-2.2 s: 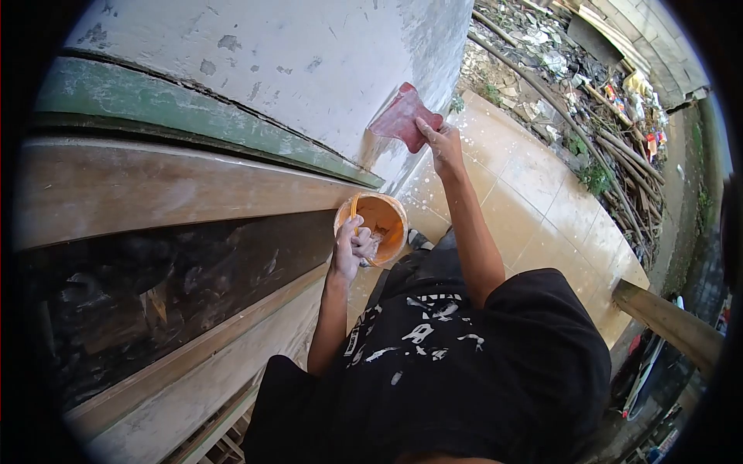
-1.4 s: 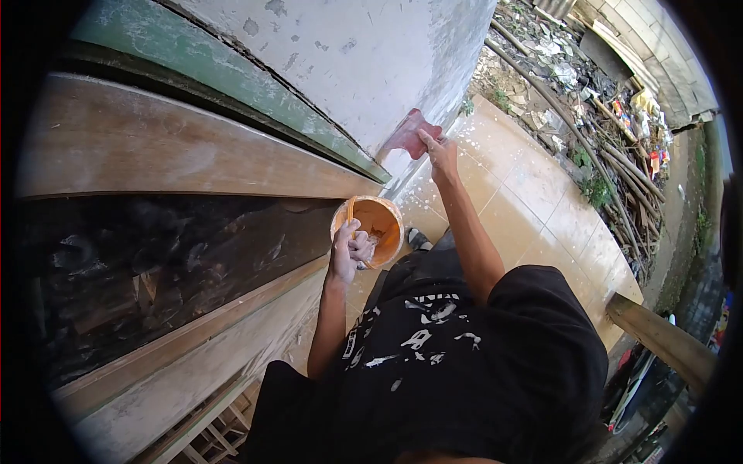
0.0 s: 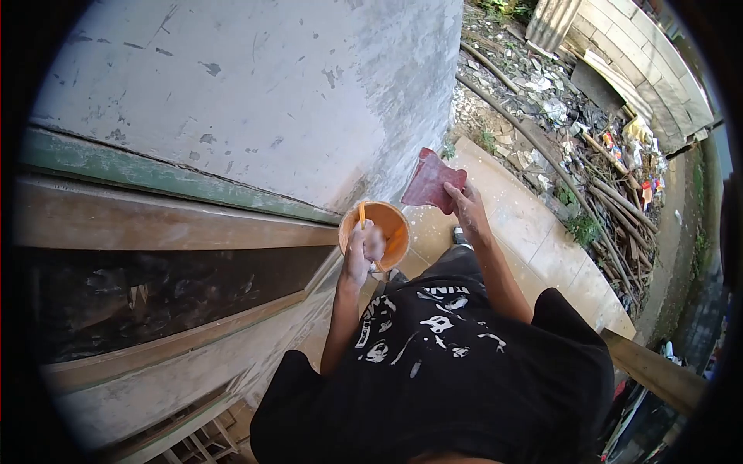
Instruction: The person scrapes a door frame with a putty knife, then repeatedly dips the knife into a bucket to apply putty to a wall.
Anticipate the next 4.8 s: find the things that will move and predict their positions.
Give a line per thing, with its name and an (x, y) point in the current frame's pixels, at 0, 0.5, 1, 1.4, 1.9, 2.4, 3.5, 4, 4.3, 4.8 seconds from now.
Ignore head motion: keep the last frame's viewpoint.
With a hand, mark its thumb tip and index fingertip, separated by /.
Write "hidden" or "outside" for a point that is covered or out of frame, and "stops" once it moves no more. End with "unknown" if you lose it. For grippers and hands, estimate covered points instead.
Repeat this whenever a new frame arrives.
red putty scraper: (433, 182) (463, 157) (461, 155) (465, 162) hidden hidden (461, 185) (458, 175) (474, 142) (451, 137)
small orange bucket: (375, 235) (438, 182) (456, 175) (452, 174) (460, 172) (465, 177) (462, 179) (443, 184) (424, 196) (406, 218)
left hand: (368, 223)/(367, 235) (413, 165)/(421, 169) (441, 147)/(447, 154) (442, 141)/(445, 150) (440, 137)/(442, 146) (449, 137)/(449, 147) (438, 148)/(442, 157) (421, 159)/(425, 168) (391, 180)/(399, 189) (373, 207)/(380, 213)
right hand: (450, 183)/(446, 180) (476, 162)/(474, 155) (472, 159)/(472, 154) (465, 161)/(462, 158) (449, 167)/(451, 161) (432, 181)/(430, 180) (466, 187)/(462, 188) (479, 167)/(466, 171) (494, 142)/(488, 139) (467, 137)/(458, 135)

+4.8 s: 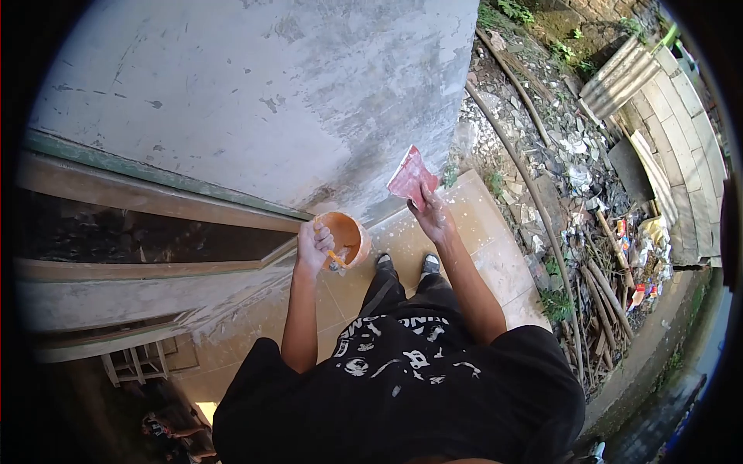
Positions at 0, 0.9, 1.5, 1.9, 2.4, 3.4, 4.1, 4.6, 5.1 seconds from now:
red putty scraper: (412, 177) (385, 158) (383, 112) (385, 167) (370, 121) (371, 119) (420, 141) (456, 111) (448, 82)
small orange bucket: (340, 240) (324, 220) (328, 218) (327, 219) (323, 222) hidden (323, 217) (353, 207) (386, 185)
left hand: (314, 219)/(318, 228) (310, 202)/(312, 211) (317, 195)/(319, 205) (312, 195)/(313, 206) (308, 199)/(311, 209) unknown
right hand: (427, 183)/(422, 177) (387, 162)/(389, 165) (394, 121)/(392, 122) (391, 170)/(390, 175) (377, 133)/(378, 132) (379, 135)/(379, 135) (428, 150)/(425, 157) (463, 123)/(459, 124) (440, 107)/(443, 90)

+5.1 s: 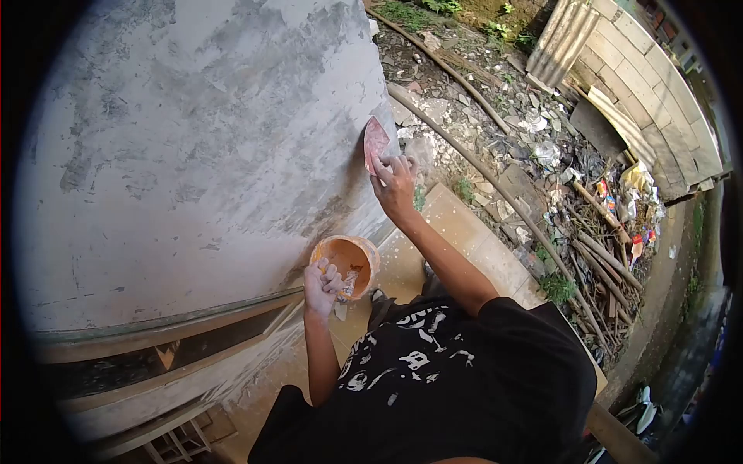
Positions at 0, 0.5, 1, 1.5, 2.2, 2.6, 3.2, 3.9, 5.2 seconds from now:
red putty scraper: (376, 144) (369, 165) (408, 123) (346, 187) (357, 184) (368, 169) (379, 175) (347, 208) (326, 193)
small orange bucket: (345, 267) (364, 278) (365, 276) (348, 292) (365, 287) (368, 290) (359, 293) (316, 315) (299, 315)
left hand: (318, 260)/(323, 267) (336, 268)/(341, 275) (332, 273)/(338, 280) (322, 280)/(326, 287) (333, 279)/(339, 288) (337, 285)/(344, 292) (329, 286)/(335, 294) (293, 304)/(298, 313) (280, 300)/(286, 306)
right hand: (375, 173)/(372, 157) (389, 181)/(383, 168) (419, 145)/(415, 130) (372, 198)/(363, 188) (365, 208)/(364, 195) (377, 180)/(374, 181) (379, 179)/(377, 182) (352, 215)/(351, 214) (334, 204)/(337, 204)

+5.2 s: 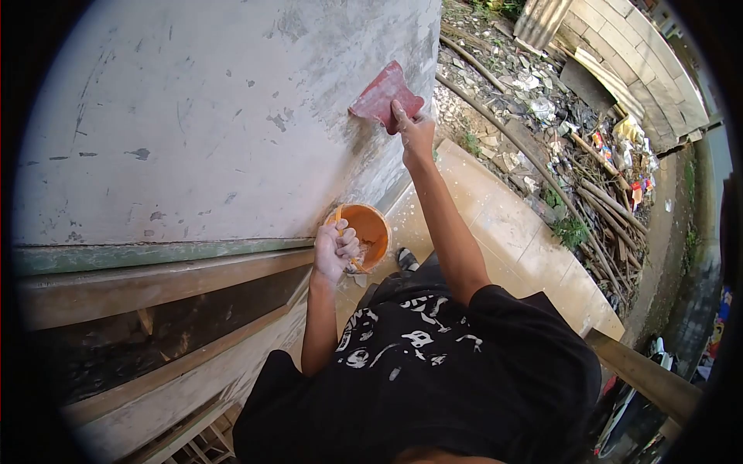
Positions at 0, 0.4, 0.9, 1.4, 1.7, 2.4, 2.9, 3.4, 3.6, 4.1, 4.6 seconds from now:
red putty scraper: (385, 97) (397, 164) (394, 156) (396, 130) (394, 114) (393, 116) (392, 194) (396, 131) (387, 121) (398, 164) (457, 136)
small orange bucket: (358, 238) (346, 235) (346, 233) (348, 233) (357, 236) (360, 244) (361, 246) (359, 247) (362, 246) (374, 234) (406, 216)
left hand: (334, 222)/(340, 229) (322, 224)/(329, 231) (320, 220)/(327, 228) (324, 219)/(331, 228) (331, 222)/(337, 231) (335, 231)/(342, 239) (333, 237)/(339, 244) (333, 240)/(338, 246) (337, 238)/(341, 243) (347, 224)/(354, 232) (387, 197)/(393, 207)
right hand: (396, 106)/(394, 110) (402, 167)/(403, 171) (397, 159)/(399, 163) (395, 128)/(394, 131) (404, 124)/(399, 126) (404, 128)/(398, 129) (392, 193)/(396, 199) (404, 140)/(399, 140) (394, 131)/(389, 131) (401, 166)/(402, 170) (472, 141)/(467, 143)

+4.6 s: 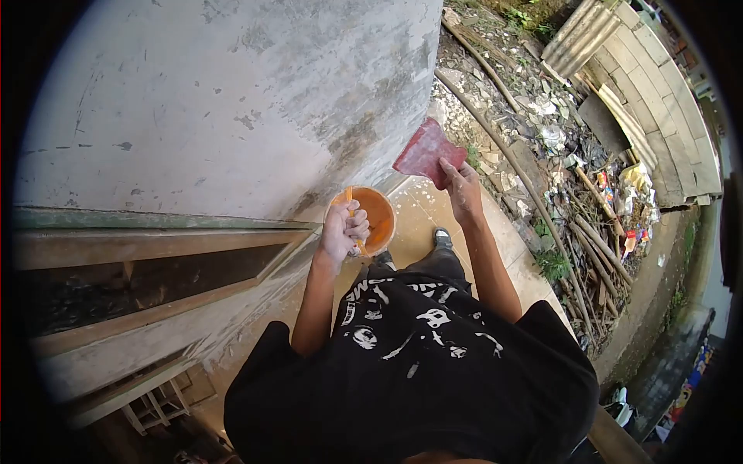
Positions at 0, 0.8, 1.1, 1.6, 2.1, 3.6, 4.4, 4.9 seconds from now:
red putty scraper: (430, 153) (480, 207) (475, 207) (467, 208) (458, 208) hidden outside outside
small orange bucket: (361, 222) (474, 201) (465, 209) (454, 219) (445, 216) (397, 206) (400, 194) (403, 198)
left hand: (346, 201)/(350, 211) (475, 177)/(472, 188) (469, 181)/(464, 194) (460, 192)/(455, 202) (448, 191)/(447, 201) (388, 183)/(390, 196) (398, 172)/(391, 184) (401, 174)/(396, 185)
right hand: (443, 161)/(439, 162) (476, 201)/(478, 196) (459, 211)/(458, 203) (439, 222)/(434, 218) (451, 215)/(450, 209) unknown

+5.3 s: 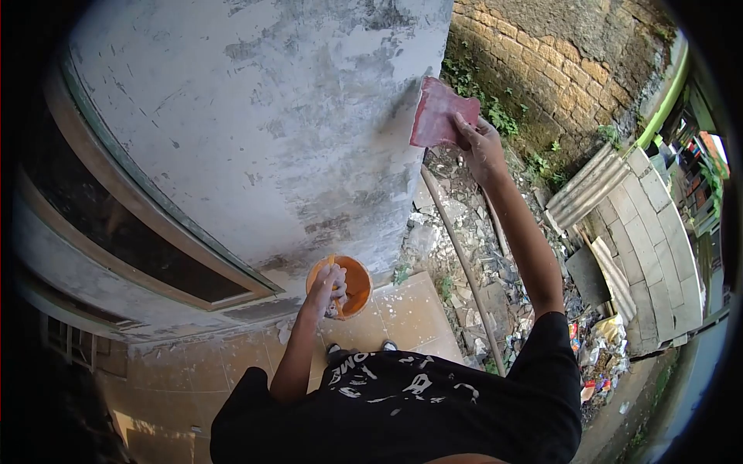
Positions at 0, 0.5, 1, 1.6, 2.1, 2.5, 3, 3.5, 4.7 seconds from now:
red putty scraper: (442, 115) (422, 100) (455, 56) (442, 96) (433, 95) (445, 73) (424, 129) (423, 63) (401, 227)
small orange bucket: (339, 287) (340, 290) (338, 289) (346, 287) (348, 283) (357, 284) (353, 288) (349, 290) (338, 280)
left hand: (338, 265)/(338, 276) (339, 268)/(334, 280) (338, 267)/(331, 278) (347, 265)/(340, 276) (349, 264)/(340, 274) (359, 263)/(350, 271) (357, 267)/(347, 276) (347, 268)/(336, 280) (333, 271)/(324, 276)
right hand: (456, 117)/(451, 115) (432, 106)/(433, 112) (466, 87)/(466, 73) (452, 121)/(445, 98) (435, 122)/(428, 94) (466, 96)/(450, 75) (440, 133)/(428, 120) (435, 88)/(417, 63) (405, 228)/(407, 228)

